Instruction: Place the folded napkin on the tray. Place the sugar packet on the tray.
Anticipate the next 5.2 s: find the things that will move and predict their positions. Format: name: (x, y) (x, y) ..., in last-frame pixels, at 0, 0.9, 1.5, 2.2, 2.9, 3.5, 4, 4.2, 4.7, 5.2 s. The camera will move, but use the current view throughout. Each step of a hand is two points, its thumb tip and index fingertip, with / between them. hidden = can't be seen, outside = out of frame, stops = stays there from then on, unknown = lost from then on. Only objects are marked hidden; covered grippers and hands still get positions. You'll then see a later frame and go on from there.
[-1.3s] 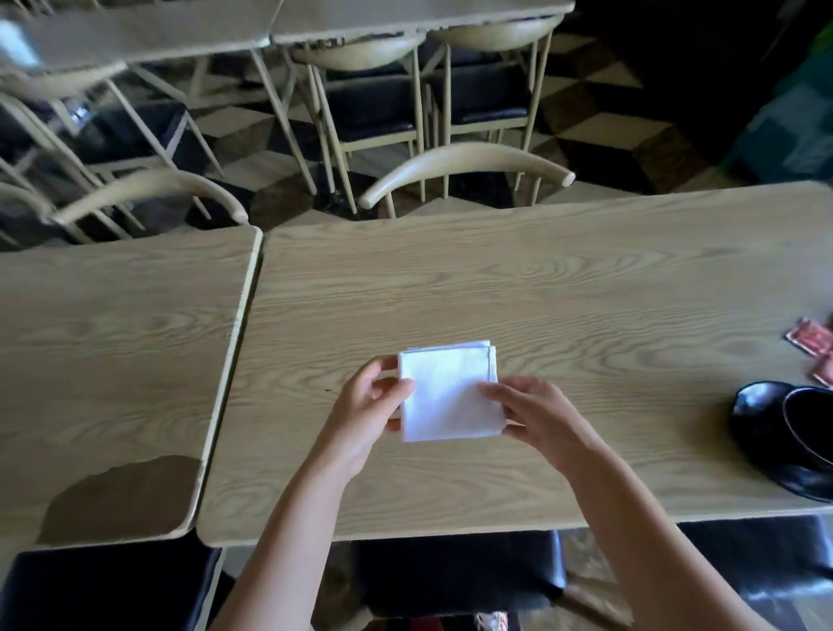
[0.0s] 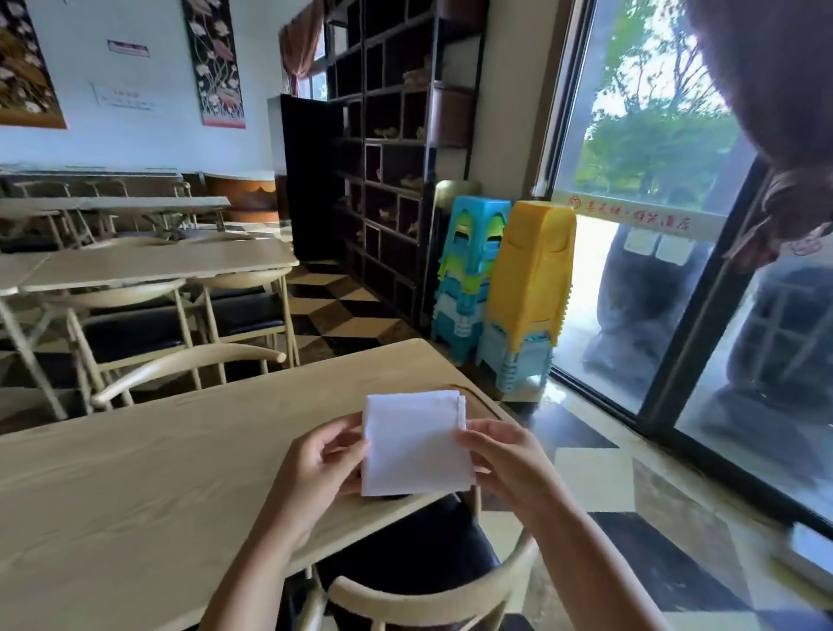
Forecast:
folded white napkin: (415, 444) (551, 321) (483, 322) (462, 392) (462, 404) stops
red sugar packet: (413, 414) (413, 414) (413, 414) (413, 414) (413, 414) (413, 414) (413, 414) (410, 417) (439, 365) (451, 340)
red sugar packet: (423, 431) (423, 431) (423, 431) (423, 431) (423, 431) (423, 431) (427, 427) (425, 428) (427, 389) (446, 344)
left hand: (367, 440)/(375, 414) (516, 322)/(520, 307) (468, 327)/(459, 321) (446, 403)/(453, 393) (466, 415)/(452, 405) (470, 419)/(455, 404) (422, 424)/(413, 425) (419, 424)/(410, 425) (427, 387)/(424, 390) (452, 350)/(449, 345)
right hand: (454, 433)/(447, 433) (579, 322)/(575, 319) (501, 323)/(496, 320) (475, 391)/(473, 387) (471, 404)/(460, 393) (472, 405)/(463, 400) (420, 406)/(408, 398) (416, 408)/(406, 402) (444, 362)/(444, 363) (460, 343)/(459, 337)

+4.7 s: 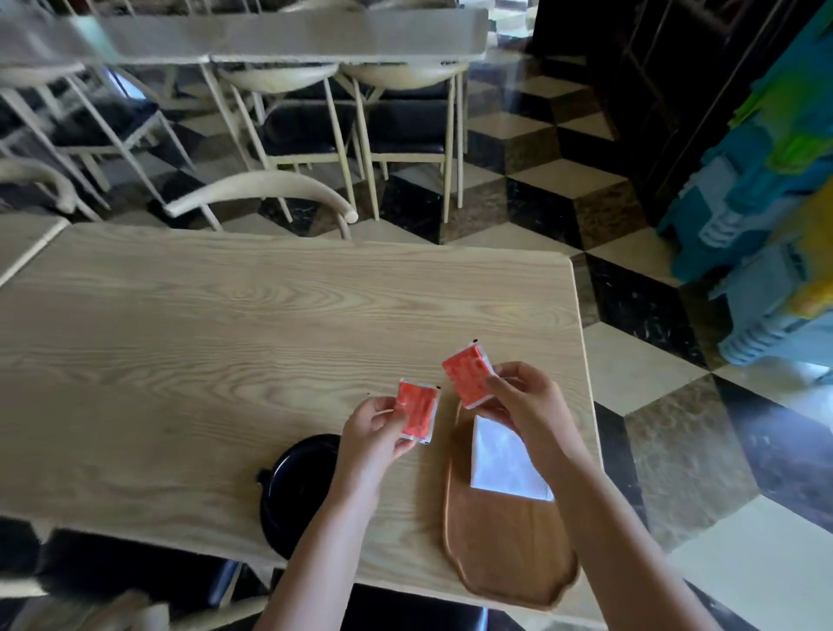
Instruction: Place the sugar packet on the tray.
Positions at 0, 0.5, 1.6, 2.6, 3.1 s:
red sugar packet: (470, 373) (469, 372) (499, 437) (509, 533) (513, 534)
red sugar packet: (416, 410) (445, 378) (493, 436) (507, 531) (511, 532)
left hand: (414, 410)/(411, 408) (449, 401)/(453, 381) (464, 424)/(476, 409) (483, 517)/(484, 506) (485, 520)/(488, 506)
right hand: (479, 377)/(481, 379) (473, 400)/(486, 379) (532, 415)/(524, 436) (532, 524)/(532, 527) (542, 519)/(542, 531)

